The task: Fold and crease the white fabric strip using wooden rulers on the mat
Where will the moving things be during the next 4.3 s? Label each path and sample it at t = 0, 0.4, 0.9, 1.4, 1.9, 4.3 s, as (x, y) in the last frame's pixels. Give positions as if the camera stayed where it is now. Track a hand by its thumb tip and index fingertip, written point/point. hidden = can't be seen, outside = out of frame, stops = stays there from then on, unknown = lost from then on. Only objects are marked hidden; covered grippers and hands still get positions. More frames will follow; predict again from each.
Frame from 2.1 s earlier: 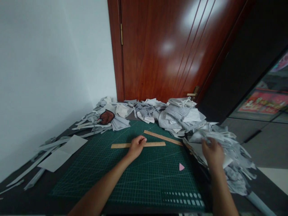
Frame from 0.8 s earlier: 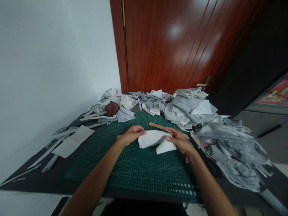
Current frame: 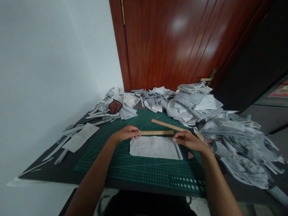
white fabric strip: (155, 148) (161, 151) (162, 148) (158, 149) (153, 153) (147, 152)
wooden ruler: (148, 133) (148, 133) (148, 133) (148, 133) (147, 133) (149, 155)
left hand: (142, 134)/(140, 137) (159, 151)/(161, 138) (157, 168)/(158, 147) (155, 167)/(152, 146) (153, 169)/(147, 151) (119, 155)/(117, 145)
right hand: (172, 141)/(173, 143) (164, 148)/(164, 147) (182, 150)/(180, 147) (174, 137)/(176, 140) (170, 135)/(169, 134) unknown

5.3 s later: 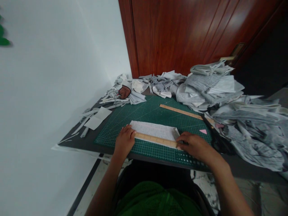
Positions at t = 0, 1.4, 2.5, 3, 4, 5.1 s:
left hand: (133, 132)/(135, 133) (153, 143)/(149, 138) (137, 139)/(141, 135) (137, 136)/(141, 133) (153, 141)/(155, 136) (153, 141)/(154, 138)

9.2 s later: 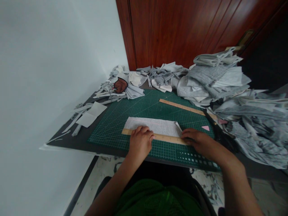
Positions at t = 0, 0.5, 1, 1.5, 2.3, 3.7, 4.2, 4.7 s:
pink triangular tailor's chalk: (206, 128) (206, 128) (206, 128) (206, 128) (206, 128) hidden (146, 167) (131, 182)
left hand: (152, 137)/(154, 136) (152, 137)/(155, 135) (153, 138)/(154, 137) (153, 138)/(154, 138) (154, 138)/(154, 139) (154, 138)/(151, 126) stops
right hand: (186, 140)/(179, 142) (182, 141)/(178, 143) (182, 142)/(177, 144) (167, 142)/(163, 140) (168, 141)/(166, 143) unknown

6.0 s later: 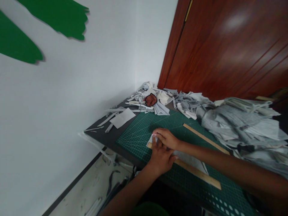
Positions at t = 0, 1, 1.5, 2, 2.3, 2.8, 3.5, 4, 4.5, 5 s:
pink triangular tailor's chalk: (155, 135) (148, 141) (146, 141) (145, 141) (145, 141) (144, 144) (146, 139) (144, 141) (160, 132) (164, 130)
left hand: (178, 158)/(176, 148) (177, 158)/(174, 144) (177, 159)/(174, 145) (177, 159)/(175, 147) (177, 159)/(175, 147) (176, 158)/(174, 145) (177, 159)/(174, 146) (175, 158)/(173, 144) (174, 153)/(170, 138) (177, 155)/(170, 139)
right hand: (154, 134)/(152, 137) (152, 143)/(147, 146) (151, 145)/(146, 147) (151, 145)/(146, 147) (151, 144)/(148, 147) (151, 148)/(147, 151) (151, 143)/(149, 147) (150, 145)/(144, 147) (161, 131)/(160, 132) (163, 130)/(162, 132)

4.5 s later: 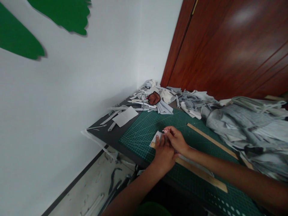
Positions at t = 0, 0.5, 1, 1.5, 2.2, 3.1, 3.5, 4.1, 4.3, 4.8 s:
pink triangular tailor's chalk: (165, 131) (168, 129) (159, 131) stops
right hand: (165, 130)/(164, 131) (167, 129)/(166, 130) (159, 131)/(157, 132) (159, 129)/(157, 132) (160, 128)/(158, 131) (159, 129)/(157, 132) stops

